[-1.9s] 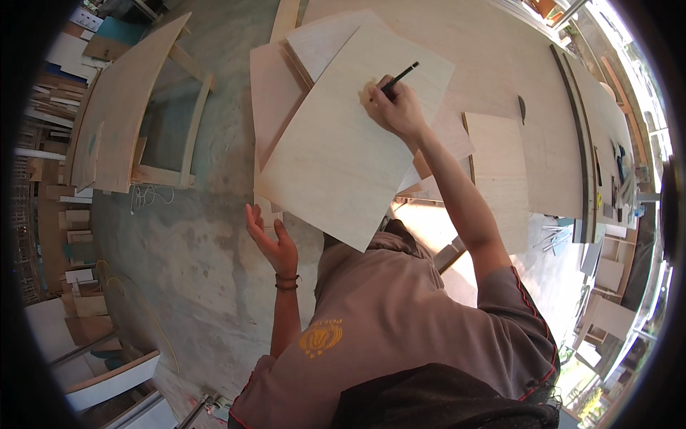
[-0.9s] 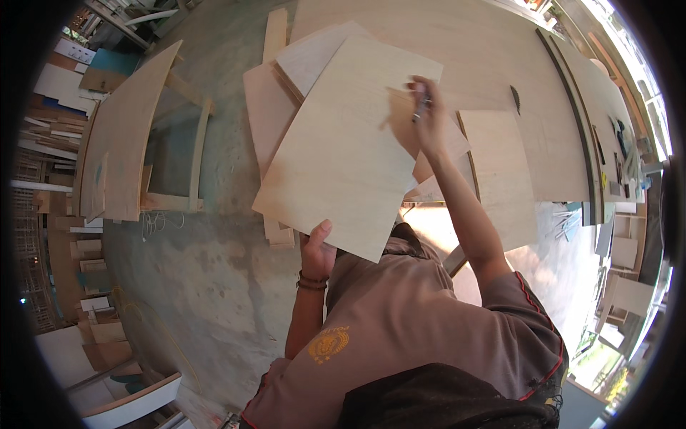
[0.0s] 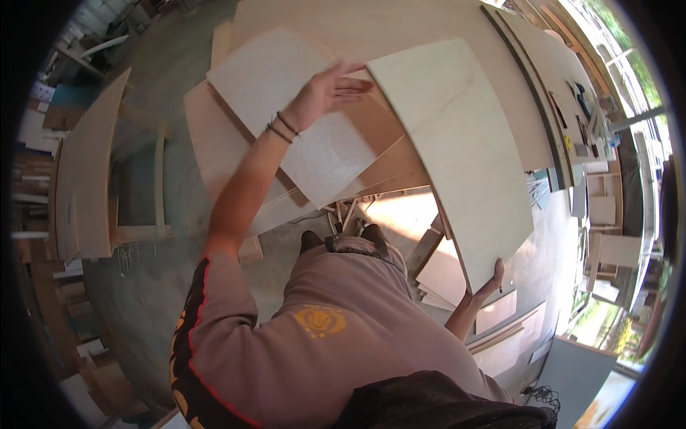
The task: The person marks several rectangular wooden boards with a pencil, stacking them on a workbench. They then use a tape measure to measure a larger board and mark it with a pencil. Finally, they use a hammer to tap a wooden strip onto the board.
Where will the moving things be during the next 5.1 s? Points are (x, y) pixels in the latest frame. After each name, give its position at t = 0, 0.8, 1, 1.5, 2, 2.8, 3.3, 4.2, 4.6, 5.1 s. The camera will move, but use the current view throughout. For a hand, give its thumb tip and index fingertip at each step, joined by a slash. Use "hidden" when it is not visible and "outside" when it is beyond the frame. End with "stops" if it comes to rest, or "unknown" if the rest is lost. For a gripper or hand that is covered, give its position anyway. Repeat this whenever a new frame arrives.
black pencil: hidden (510, 181) (391, 111) (321, 97) (324, 99) (346, 79) (417, 75) (326, 103) (329, 107) (336, 98)
pale yellowish plywood board: (463, 156) (453, 167) stops
whitish plywood board: (295, 113) (294, 116) (299, 134) (297, 140) (299, 137) (286, 138) (231, 135) (289, 159) (294, 156) (296, 156)
left hand: (350, 78)/(367, 75) (341, 204)/(349, 177) (349, 228)/(354, 198) (308, 222)/(281, 203) (321, 212)/(308, 196) (288, 204)/(281, 196) (201, 222)/(188, 194) (292, 231)/(273, 204) (248, 218)/(217, 210) (248, 208)/(225, 205)
right hand: (500, 262)/(495, 244) (518, 179)/(517, 172) (376, 103)/(371, 97) (298, 106)/(301, 108) (302, 104)/(304, 108) (322, 76)/(319, 77) (402, 55)/(390, 51) (303, 115)/(309, 119) (304, 116)/(311, 120) (309, 109)/(314, 114)

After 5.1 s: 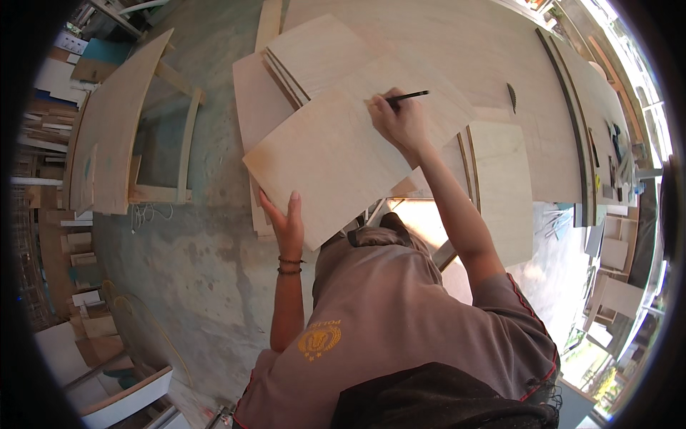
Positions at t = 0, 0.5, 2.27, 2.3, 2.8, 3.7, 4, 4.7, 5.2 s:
black pencil: (401, 98) (475, 118) (499, 243) (499, 244) (486, 367) (468, 409) (495, 377) (481, 360) (472, 363)
whitish plywood board: (348, 148) (358, 160) (473, 176) (473, 177) (488, 296) (497, 390) (516, 364) (508, 341) (505, 335)
left hand: (292, 194)/(264, 186) (268, 197)/(285, 195) (482, 101)/(457, 95) (483, 104)/(457, 97) (515, 221)/(494, 204) (447, 327)/(441, 317) (419, 356)/(405, 347) (423, 373)/(411, 364) (416, 364)/(402, 355)
right hand: (372, 103)/(375, 109) (478, 110)/(486, 110) (511, 229)/(497, 235) (510, 231)/(497, 237) (493, 353)/(489, 341) (477, 399)/(472, 397) (501, 371)/(496, 370) (485, 357)/(480, 355) (476, 360)/(471, 359)

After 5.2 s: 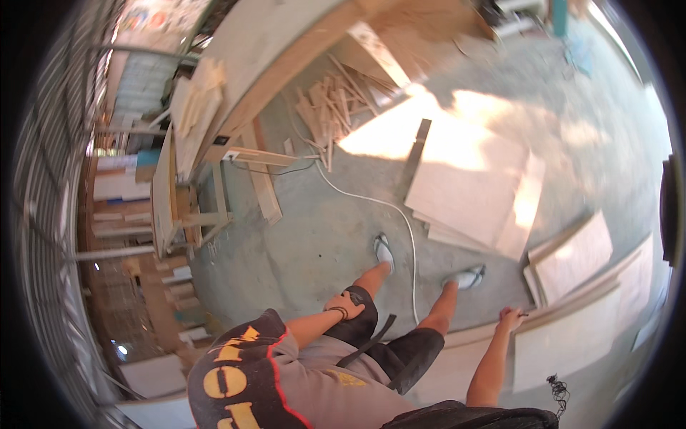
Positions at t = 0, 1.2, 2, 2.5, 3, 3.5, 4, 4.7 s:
black pencil: (519, 315) hidden (208, 92) (234, 94) (240, 103) (250, 101) (250, 107) (278, 72)
left hand: (363, 308)/(344, 295) (220, 199)/(229, 197) (192, 126)/(184, 123) (193, 128)/(182, 122) (196, 125)/(183, 120) (200, 123)/(186, 116) (201, 126)/(185, 120) (203, 130)/(184, 125)
right hand: (524, 308)/(517, 308) (365, 194)/(373, 194) (202, 96)/(205, 92) (227, 95)/(231, 93) (232, 103)/(237, 101) (243, 100)/(249, 99) (243, 104)/(250, 103) (267, 84)/(278, 84)

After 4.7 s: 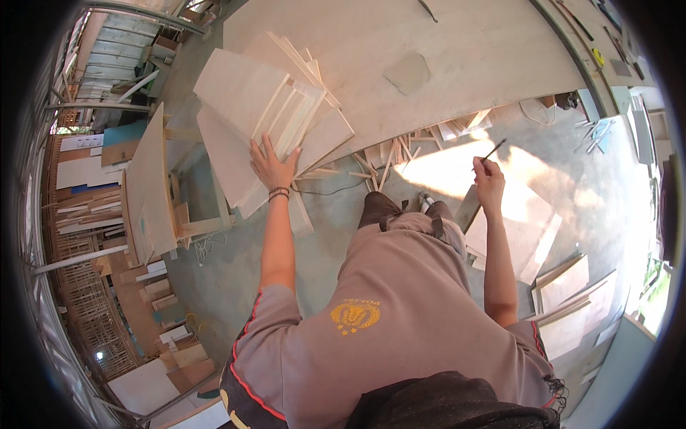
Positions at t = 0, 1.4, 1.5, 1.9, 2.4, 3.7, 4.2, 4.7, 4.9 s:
yellow tape measure: (597, 57) (597, 57) (597, 57) (597, 57) (597, 57) (591, 66) (588, 20) (446, 101) (418, 153)
left hand: (300, 150)/(264, 133) (338, 159)/(322, 135) (371, 159)/(363, 132) (423, 118)/(409, 98) (428, 100)/(409, 86) (444, 100)/(422, 89) (483, 71)/(467, 67) (430, 112)/(441, 116) (398, 155)/(406, 161)

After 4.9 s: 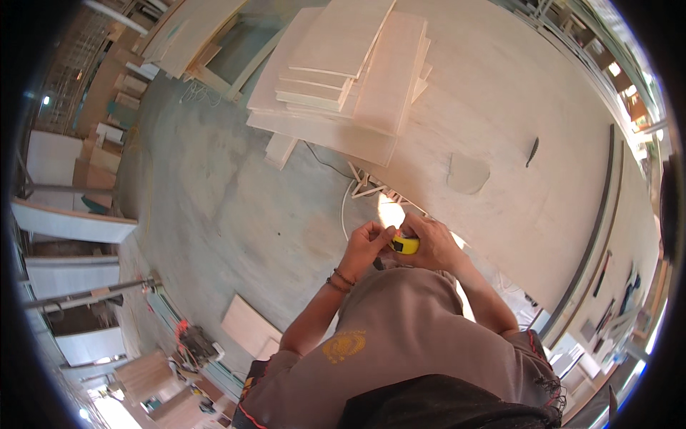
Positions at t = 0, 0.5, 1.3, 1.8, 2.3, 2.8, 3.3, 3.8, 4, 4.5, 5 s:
yellow tape measure: (405, 245) (386, 173) (326, 113) (302, 70) (310, 64) (318, 76) (316, 82) (315, 84) (316, 84) (324, 102) (411, 264)
left hand: (392, 228)/(393, 234) (272, 75)/(275, 80) (359, 13)/(358, 2) (361, 16)/(360, 2) (354, 10)/outside (353, 11)/outside (355, 11)/outside (356, 10)/outside (357, 10)/outside (353, 28)/(358, 18) (423, 224)/(424, 238)
right hand: (393, 252)/(409, 229) (386, 204)/(389, 172) (331, 137)/(359, 139) (316, 91)/(342, 104) (324, 88)/(351, 101) (325, 96)/(355, 106) (317, 98)/(347, 110) (314, 100)/(346, 111) (315, 99)/(346, 110) (318, 99)/(345, 113) (401, 241)/(413, 243)

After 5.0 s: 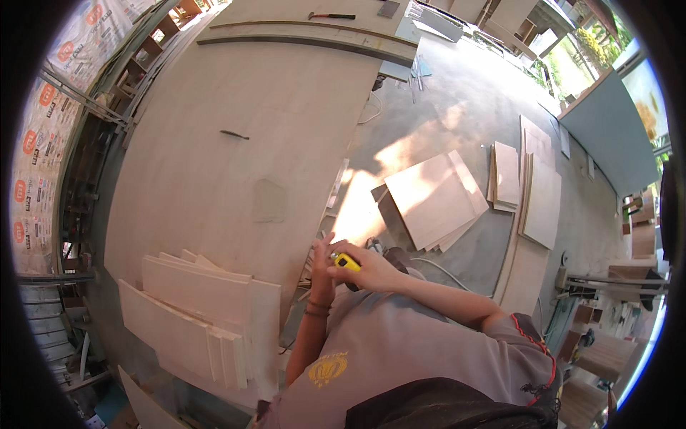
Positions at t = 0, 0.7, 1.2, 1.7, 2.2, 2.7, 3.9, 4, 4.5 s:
yellow tape measure: (346, 263) (383, 127) (385, 109) (403, 98) (405, 95) (425, 82) (415, 130) stops
red and black hammer: (332, 16) (332, 16) (332, 16) (332, 16) (332, 16) (332, 16) (365, 47) (371, 41) (369, 49)
short plank with brown and pale blue faces: (402, 48) (402, 48) (402, 48) (402, 48) (403, 41) (412, 22) (398, 85) stops
long wooden guide strip: (305, 38) (305, 38) (305, 38) (305, 38) (320, 35) (333, 44) stops
left hand: (316, 245)/(332, 236) (378, 127)/(387, 127) (373, 97)/(382, 99) (393, 87)/(391, 93) (388, 78)/(392, 91) (407, 65)/(402, 74) (387, 128)/(395, 129) stops
right hand: (331, 271)/(335, 252) (379, 123)/(382, 106) (423, 57)/(424, 59) (406, 47)/(409, 59) (404, 44)/(400, 53) (420, 36)/(416, 37) (379, 48)/(375, 50) (384, 43)/(376, 44) (381, 50)/(373, 51)

